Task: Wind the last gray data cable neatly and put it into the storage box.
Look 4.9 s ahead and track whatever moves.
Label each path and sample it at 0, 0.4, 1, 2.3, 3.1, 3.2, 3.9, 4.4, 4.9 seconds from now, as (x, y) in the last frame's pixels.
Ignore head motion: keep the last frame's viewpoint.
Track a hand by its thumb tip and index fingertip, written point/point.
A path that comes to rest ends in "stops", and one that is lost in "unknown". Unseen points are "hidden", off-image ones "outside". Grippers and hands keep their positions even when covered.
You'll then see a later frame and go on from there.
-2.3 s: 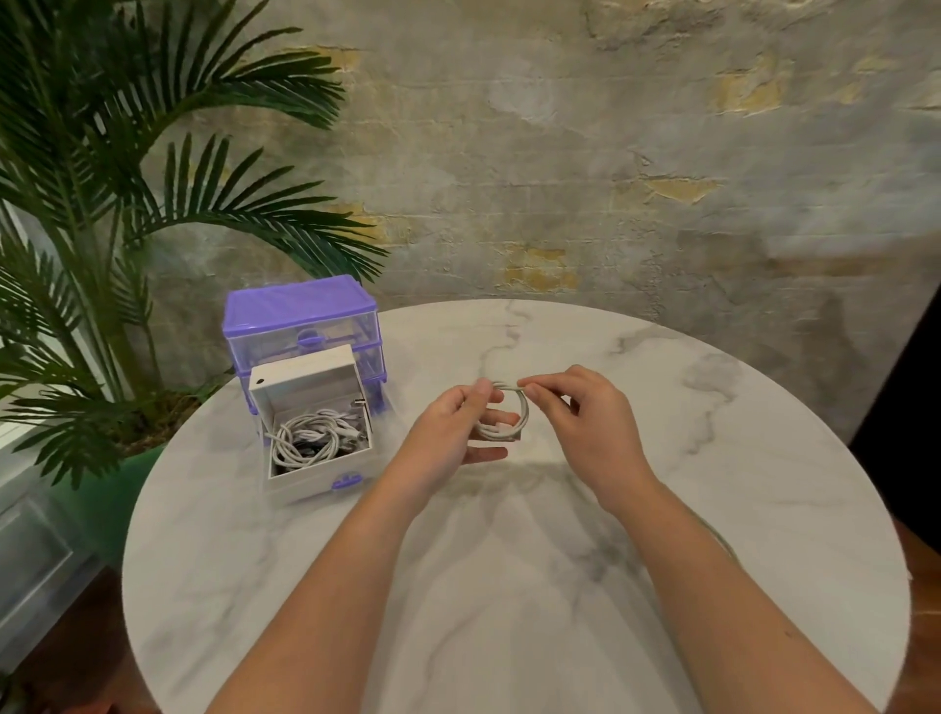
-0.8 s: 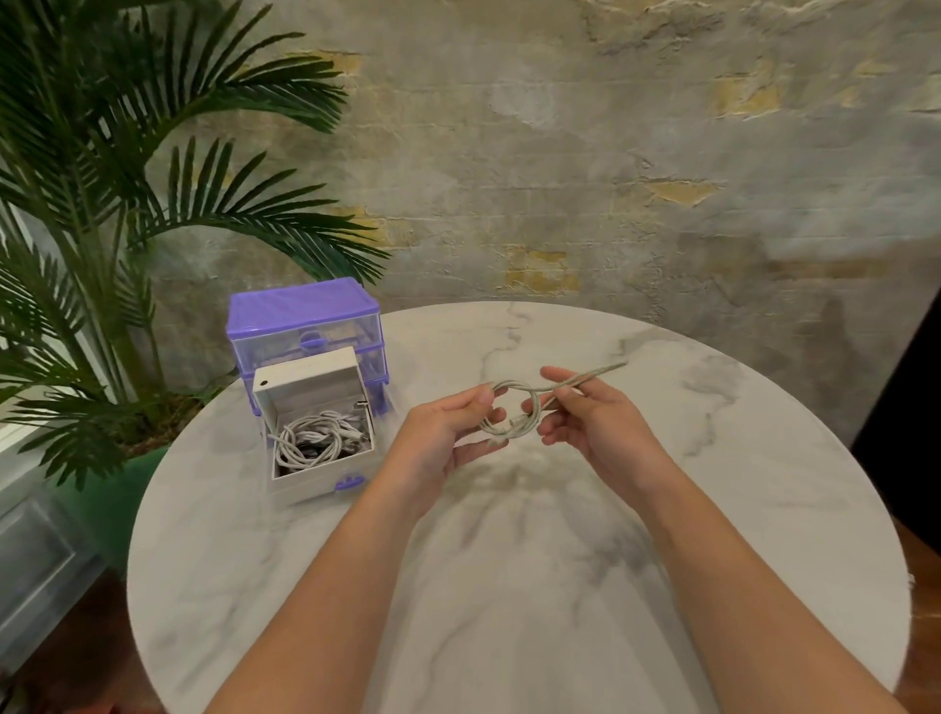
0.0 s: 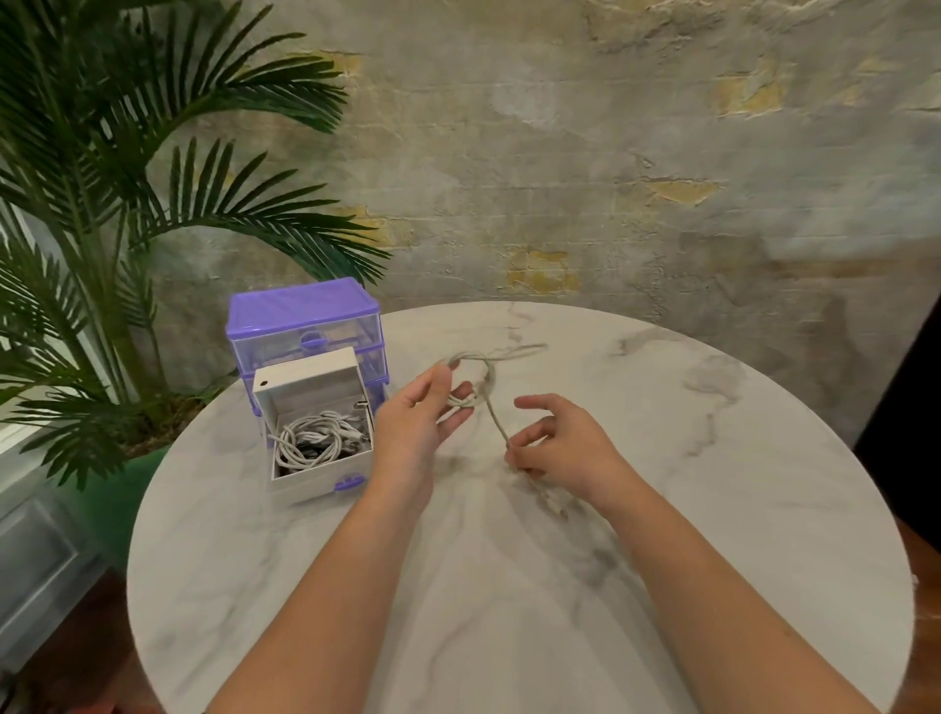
gray data cable: (470, 383) (427, 353) (463, 372) (487, 412) (468, 407) (467, 408) (500, 404) (512, 404) (476, 383)
left hand: (448, 368)/(454, 359) (394, 352)/(402, 339) (434, 365)/(455, 359) (478, 371)/(495, 393) (454, 372)/(468, 392) (453, 367)/(467, 392) (480, 379)/(490, 398) (491, 383)/(503, 395) (452, 366)/(464, 373)
right hand: (508, 458)/(513, 407) (598, 443)/(564, 436) (480, 419)/(490, 416) (514, 401)/(521, 410) (575, 401)/(565, 421) (582, 408)/(560, 395) (579, 364)/(566, 336) (500, 424)/(509, 393) (514, 453)/(505, 426)

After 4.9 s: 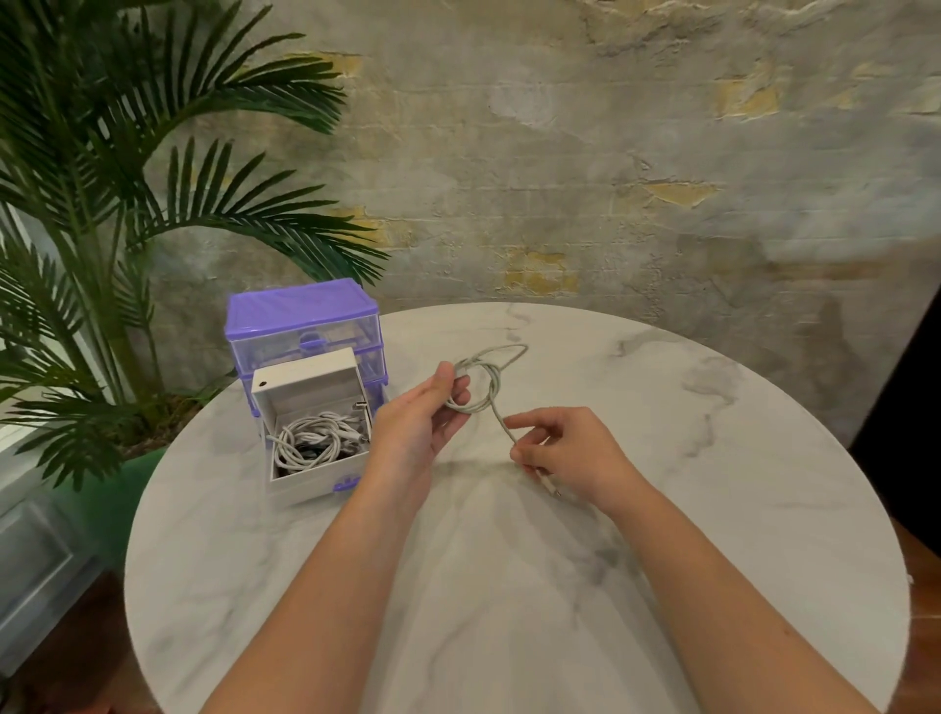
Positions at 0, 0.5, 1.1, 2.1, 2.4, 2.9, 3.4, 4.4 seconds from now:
gray data cable: (475, 384) (441, 368) (496, 403) (474, 372) (458, 358) (456, 389) (499, 400) (508, 418)
left hand: (452, 366)/(463, 374) (411, 354)/(425, 363) (469, 393)/(497, 403) (458, 367)/(478, 360) (432, 356)/(449, 359) (422, 368)/(445, 378) (473, 385)/(489, 386) (486, 390)/(504, 411)
right hand: (513, 454)/(504, 427) (582, 444)/(557, 443) (508, 405)/(518, 440) (532, 413)/(502, 422) (522, 424)/(519, 434) (548, 410)/(535, 398) (555, 392)/(545, 384) (494, 441)/(513, 396)

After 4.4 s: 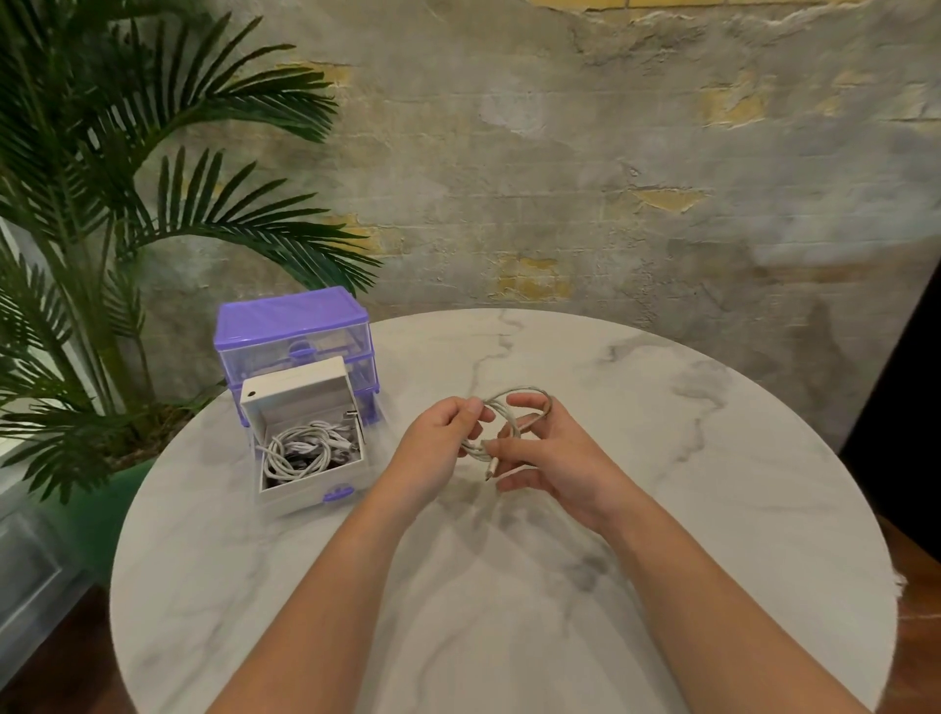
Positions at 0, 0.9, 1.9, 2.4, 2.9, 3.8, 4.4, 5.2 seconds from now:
gray data cable: (498, 425) (452, 400) (458, 413) (472, 408) (492, 415) (499, 404) (487, 434) (477, 401)
left hand: (476, 397)/(494, 418) (429, 379)/(450, 382) (442, 375)/(444, 402) (450, 382)/(462, 389) (468, 393)/(482, 396) (478, 400)/(486, 405) (483, 398)/(489, 431) (457, 378)/(471, 391)
right hand: (485, 449)/(503, 403) (499, 493)/(476, 473) (486, 440)/(489, 444) (513, 430)/(505, 427) (517, 427)/(505, 416) (487, 426)/(485, 409) (494, 449)/(471, 424) (495, 417)/(487, 432)

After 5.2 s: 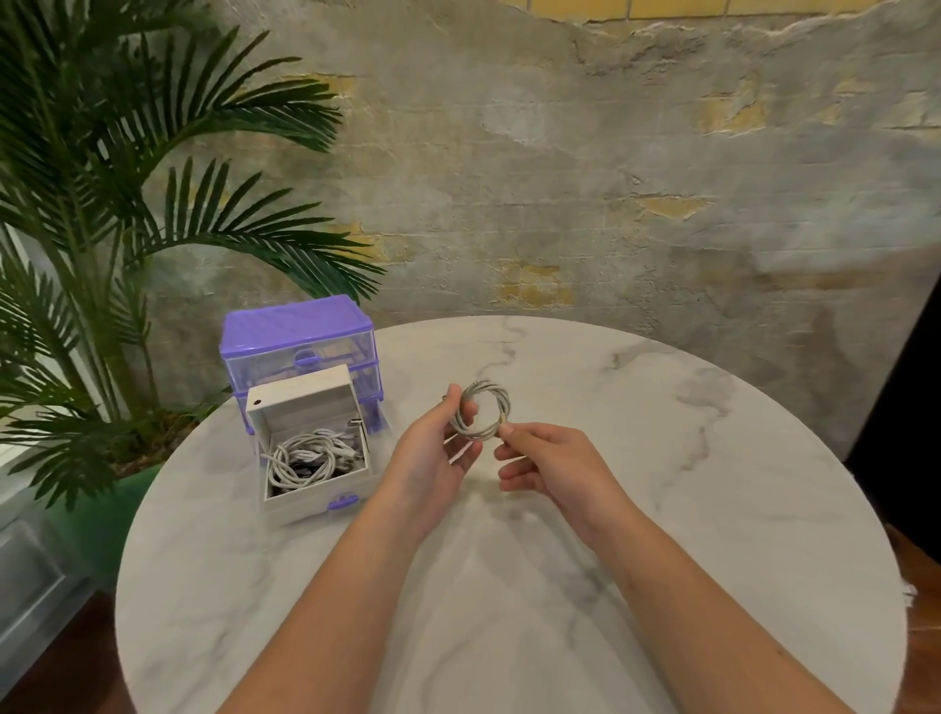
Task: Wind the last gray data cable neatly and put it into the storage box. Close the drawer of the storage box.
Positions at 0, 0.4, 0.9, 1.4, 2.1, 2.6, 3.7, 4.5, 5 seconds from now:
gray data cable: (481, 409) (506, 410) (499, 408) (386, 411) (316, 448) (315, 454) (315, 454) hidden hidden
white cardboard box lid: (301, 399) (301, 399) (301, 399) (301, 399) (301, 399) (301, 399) (308, 400) (319, 436) (317, 444)
left hand: (461, 387)/(475, 400) (487, 404)/(506, 402) (476, 412)/(498, 402) (355, 407)/(366, 407) (298, 442)/(280, 441) (259, 447)/(257, 441) (270, 420)/(251, 399) (287, 420)/(260, 424) (301, 470)/(280, 438)
right hand: (499, 425)/(490, 441) (527, 411)/(520, 427) (531, 399)/(530, 404) (419, 403)/(420, 411) (335, 421)/(348, 431) (353, 411)/(361, 421) (338, 383)/(353, 363) (340, 467)/(358, 408) (320, 469)/(343, 419)

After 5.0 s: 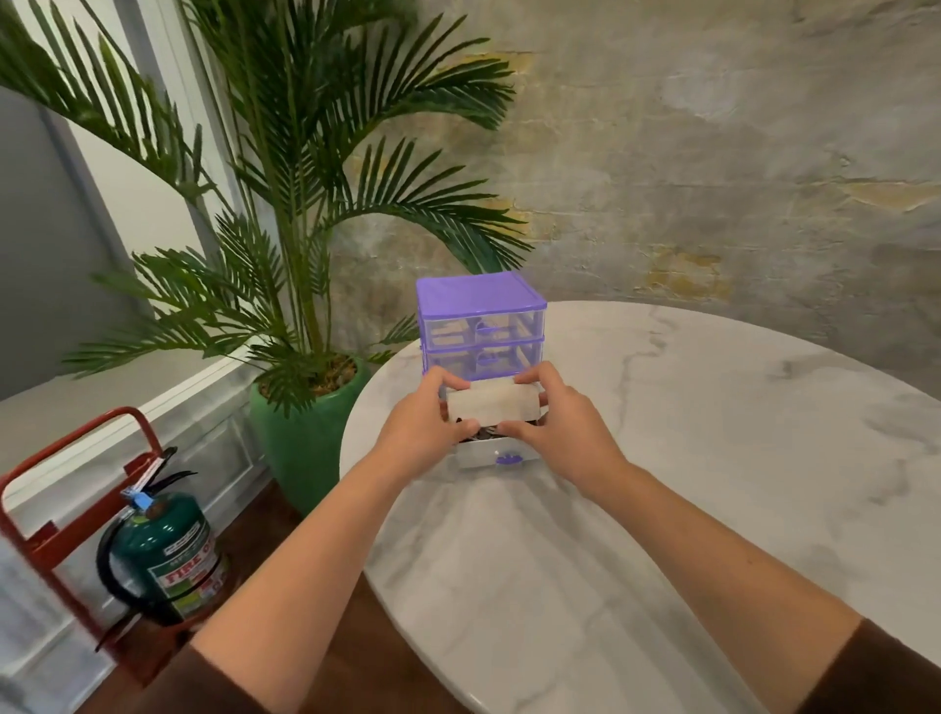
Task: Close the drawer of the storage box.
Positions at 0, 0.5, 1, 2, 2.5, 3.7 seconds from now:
white cardboard box lid: (493, 403) (494, 403) (495, 385) (510, 392) (510, 397) (512, 403)
left hand: (478, 422)/(463, 392) (474, 385)/(466, 390) (477, 390)/(460, 380) (498, 406)/(472, 378) (494, 396)/(479, 381) (503, 413)/(471, 384)
right hand: (496, 425)/(519, 386) (505, 380)/(513, 387) (516, 386)/(519, 382) (541, 394)/(538, 367) (539, 404)/(534, 373) (542, 410)/(540, 380)

